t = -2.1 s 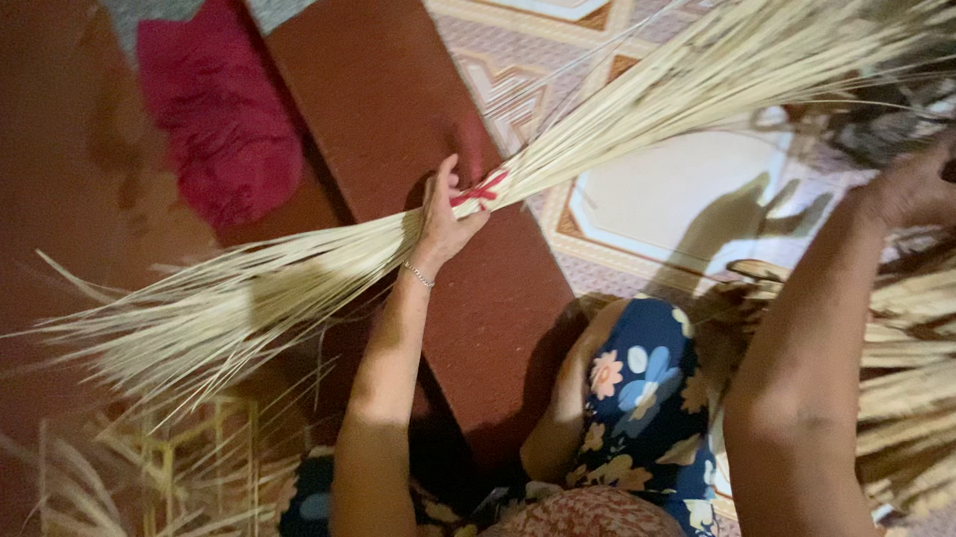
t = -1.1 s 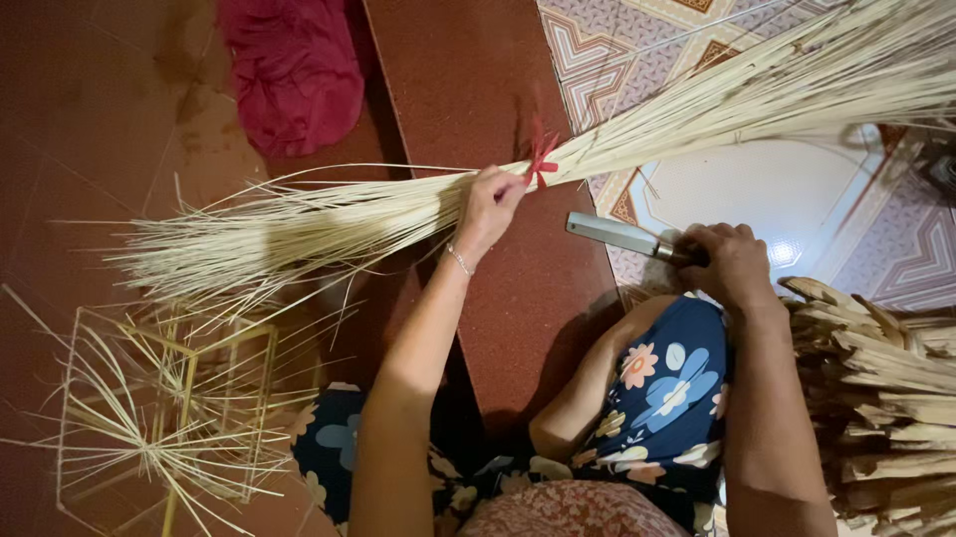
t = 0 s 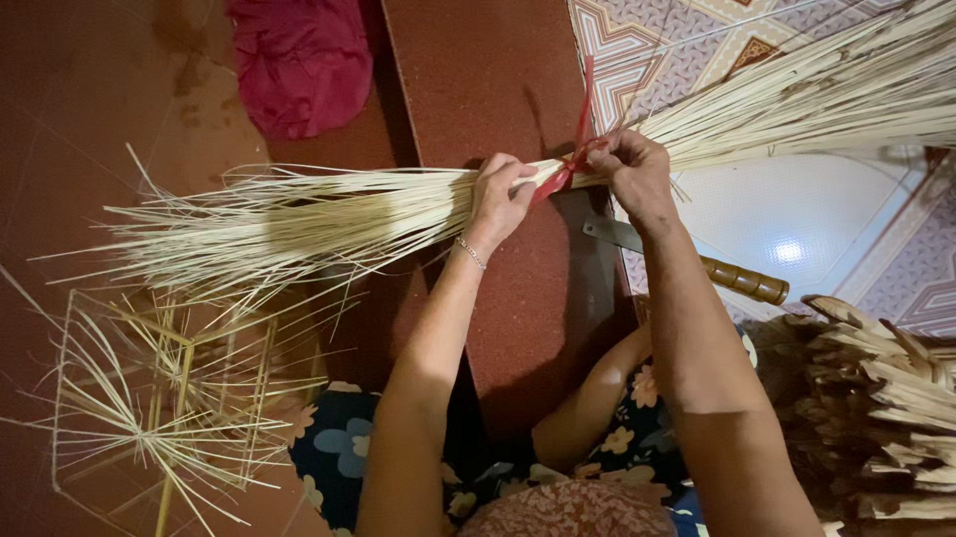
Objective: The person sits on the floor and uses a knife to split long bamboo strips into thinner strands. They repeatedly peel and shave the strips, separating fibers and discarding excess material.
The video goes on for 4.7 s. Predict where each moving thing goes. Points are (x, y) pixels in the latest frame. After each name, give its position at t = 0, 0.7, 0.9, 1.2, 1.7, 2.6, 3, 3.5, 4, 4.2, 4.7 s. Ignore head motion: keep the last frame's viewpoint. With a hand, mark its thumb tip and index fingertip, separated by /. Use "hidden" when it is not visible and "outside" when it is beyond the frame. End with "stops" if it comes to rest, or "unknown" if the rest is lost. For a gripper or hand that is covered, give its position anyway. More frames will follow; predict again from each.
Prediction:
large bundle of pale bamboo strips: (565, 172) (565, 172) (565, 172) (565, 172) (565, 172) (565, 172) (565, 172) (537, 161) (538, 126) (543, 114) (557, 108)
red plastic tie ribbon: (569, 166) (561, 168) (561, 166) (544, 177) (493, 134) (552, 156) (535, 150) (552, 173) (536, 285) (560, 273) (560, 273)
left hand: (533, 183)/(536, 172) (547, 145)/(551, 142) (563, 148)/(557, 131) (557, 137)/(551, 152) (360, 31)/(379, 38) (556, 147)/(542, 141) (487, 130)/(490, 114) (518, 194)/(458, 126) (483, 156)/(459, 99) (476, 172)/(492, 135) (555, 118)/(543, 106)
right hand: (595, 155)/(596, 157) (588, 163)/(589, 158) (575, 171)/(583, 162) (573, 192)/(582, 187) (588, 172)/(590, 176) (558, 181)/(568, 177) (569, 175)/(573, 177) (551, 203)/(549, 159) (504, 328)/(493, 289) (533, 271)/(537, 244) (542, 258)/(548, 235)

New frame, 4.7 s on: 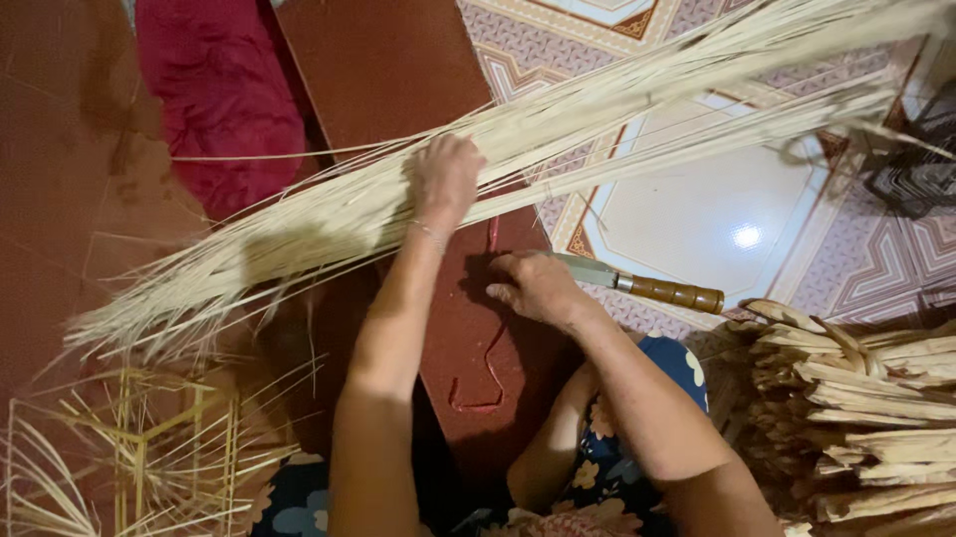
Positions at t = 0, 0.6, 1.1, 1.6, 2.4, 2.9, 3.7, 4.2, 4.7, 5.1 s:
large bundle of pale bamboo strips: (485, 146) (490, 122) (445, 85) (383, 91) stops
small tied bundle of bamboo strips: (530, 194) (530, 194) (530, 194) (530, 194) (534, 177) (541, 196) (504, 214) stops
slim bundle of bamboo strips: hidden hidden (502, 129) (491, 134) (491, 134) (491, 134) (493, 166) (488, 200) stops
single long bamboo strip: hidden hidden hidden hidden hidden hidden hidden (488, 135) (525, 158) (487, 162)
left hand: (487, 154)/(474, 143) (472, 102)/(457, 49) (450, 82)/(445, 71) (482, 134)/(466, 114) (483, 199)/(488, 198) (498, 181)/(493, 167) (459, 176)/(465, 180) (446, 169)/(448, 162) (465, 170)/(463, 172) (370, 205)/(368, 203)
right hand: (491, 292)/(495, 268) (490, 283)/(495, 258) (494, 269)/(500, 241) (505, 269)/(504, 247) (562, 180)/(563, 176) (581, 181)/(582, 180) (584, 161)/(584, 150) (586, 162)/(583, 168) (596, 161)/(618, 141) (690, 145)/(685, 120)

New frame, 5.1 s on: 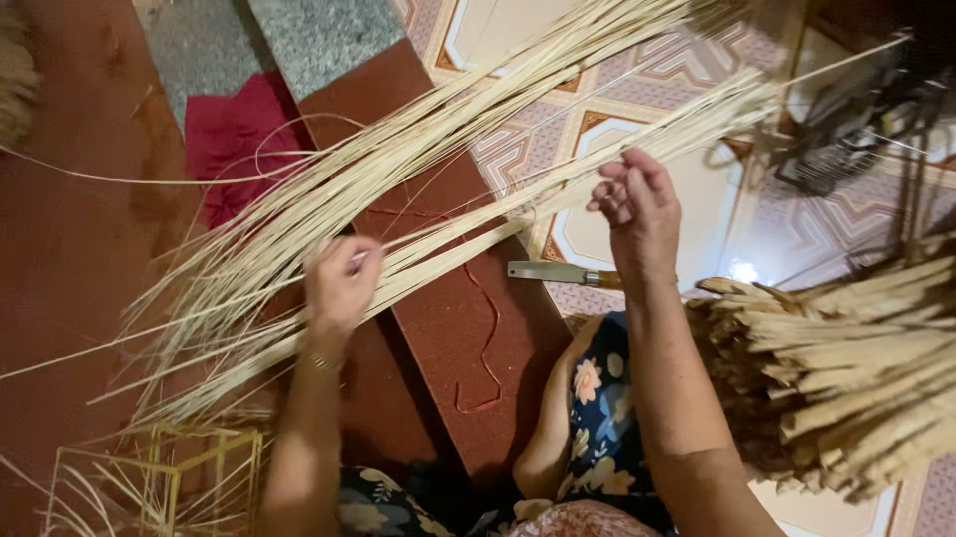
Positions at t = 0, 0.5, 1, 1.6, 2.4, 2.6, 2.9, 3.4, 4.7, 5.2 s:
knife with wooden handle: (589, 277) (589, 277) (589, 277) (591, 259) (492, 414) (511, 408) (524, 404) (525, 407) (527, 410) (532, 398)
single long bamboo strip: (471, 204) (363, 294) (304, 348) (271, 376) (309, 367) (344, 365) (346, 362) (347, 360) (347, 368) (347, 368)
left hand: (378, 251)/(377, 250) (364, 300)/(353, 280) (462, 308)/(463, 306) (428, 319)/(432, 311) (464, 339)/(464, 330) (479, 346)/(473, 337) (483, 349)/(481, 342) (492, 351)/(488, 345) (480, 357)/(482, 348) (484, 353)/(484, 352)
right hand: (633, 173)/(628, 155) (535, 252)/(530, 253) (445, 323)/(437, 314) (585, 250)/(594, 228) (531, 350)/(480, 329) (551, 353)/(493, 341) (556, 357)/(503, 349) (554, 363)/(509, 356) (563, 354)/(492, 337) (566, 349)/(495, 337)

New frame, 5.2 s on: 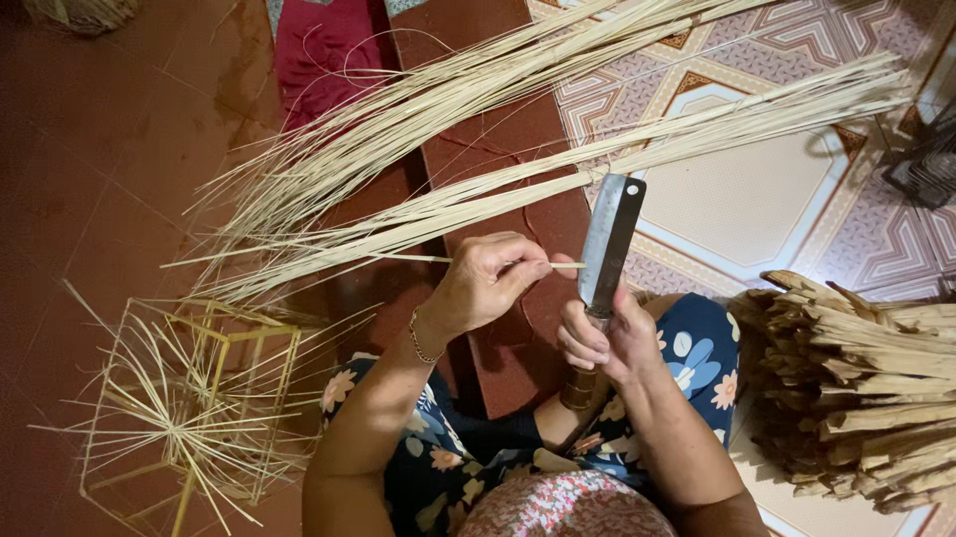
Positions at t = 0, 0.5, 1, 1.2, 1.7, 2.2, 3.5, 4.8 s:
knife with wooden handle: (602, 294) (595, 293) (588, 279) (593, 270) (583, 283) (584, 271) (607, 262) (658, 224)
single long bamboo strip: (415, 257) (417, 257) (417, 256) (418, 254) (425, 266) (419, 264) (461, 242) (400, 165)
left hand: (548, 268)/(548, 268) (553, 271)/(552, 267) (557, 259)/(560, 259) (560, 251)/(557, 246) (575, 269)/(581, 251) (563, 260)/(558, 255) (570, 243)/(570, 219) (337, 145)/(357, 152)
right hand: (632, 280)/(559, 260) (623, 279)/(560, 262) (618, 259)/(560, 251) (626, 249)/(564, 243) (609, 251)/(582, 301) (605, 241)/(573, 254) (631, 241)/(586, 230) (687, 188)/(649, 188)

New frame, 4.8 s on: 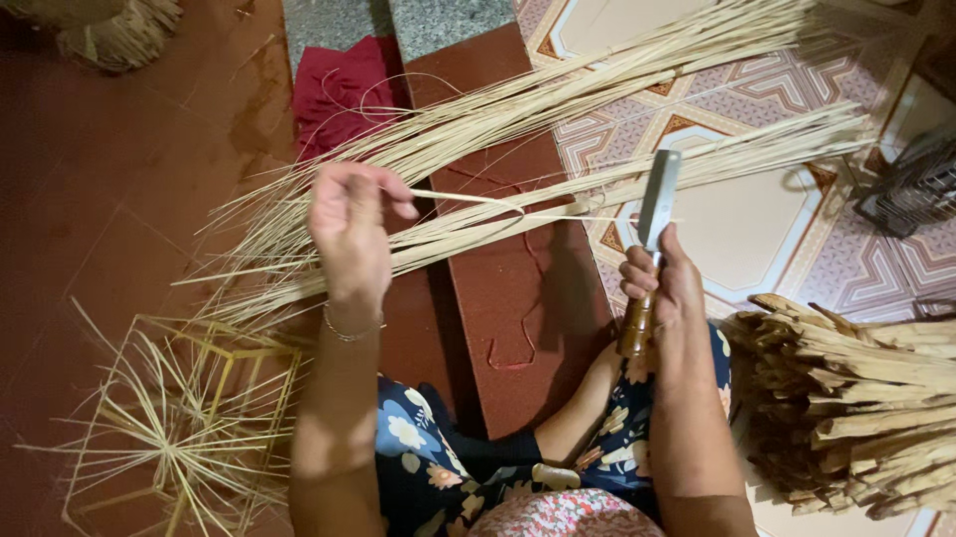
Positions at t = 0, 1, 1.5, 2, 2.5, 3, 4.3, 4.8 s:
knife with wooden handle: (648, 254) (609, 276) (637, 257) (689, 258) (745, 283) (933, 431) (900, 386) (811, 334)
single long bamboo strip: (411, 192) (587, 216) (536, 150) (423, 151) (464, 173) (509, 177) outside outside
thick bundle of dried tan stalks: (859, 403) (859, 403) (859, 403) (859, 403) outside outside outside outside
left hand: (359, 170)/(376, 177) (652, 224)/(650, 165) (562, 173)/(576, 187) (403, 138)/(433, 147) (406, 153)/(433, 168) (449, 152)/(471, 175) outside outside
right hand: (674, 221)/(640, 220) (607, 232)/(591, 240) (657, 224)/(629, 233) (721, 234)/(682, 231) (794, 267)/(748, 275) outside/(921, 423) outside/(902, 337) (850, 303)/(805, 298)

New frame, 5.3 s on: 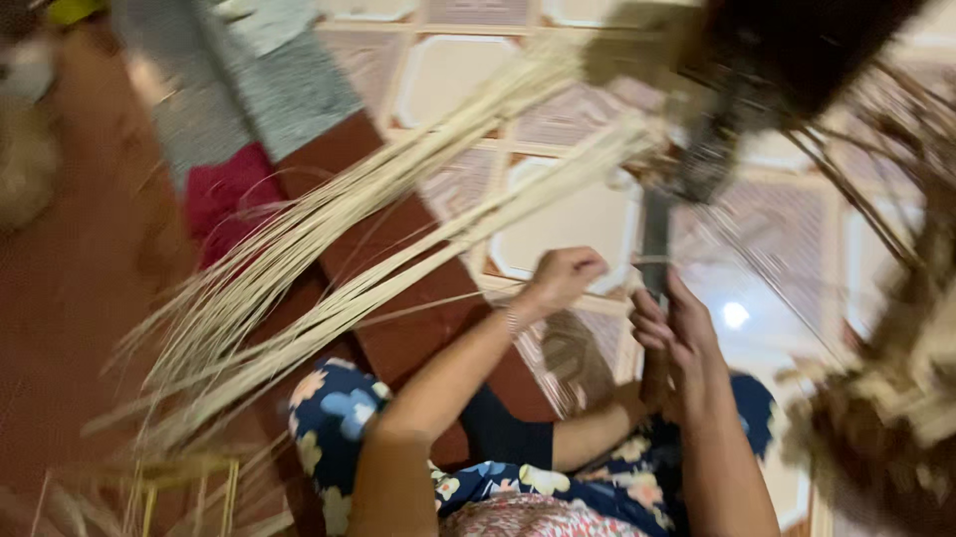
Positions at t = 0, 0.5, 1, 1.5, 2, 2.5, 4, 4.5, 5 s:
knife with wooden handle: (654, 295) (646, 308) (624, 333) (639, 374) (658, 427) (744, 316) (599, 309) (623, 295) (640, 289)
single long bamboo strip: (597, 265) (609, 280) (588, 306) (579, 504) (580, 407) (581, 333) (581, 289) (572, 290) (559, 284)
left hand: (603, 265)/(602, 268) (612, 284)/(612, 288) (582, 308)/(584, 308) (562, 417)/(555, 408) (587, 401)/(567, 397) (571, 334)/(554, 333) (575, 292)/(546, 300) (559, 292)/(532, 301) (547, 289)/(542, 292)
right hand: (671, 267)/(641, 271) (666, 288)/(619, 281) (647, 321)/(598, 317) (606, 511)/(557, 517) (689, 430)/(641, 461) (777, 298)/(724, 287) (609, 287)/(583, 295) (629, 270)/(604, 274) (646, 261)/(626, 271)

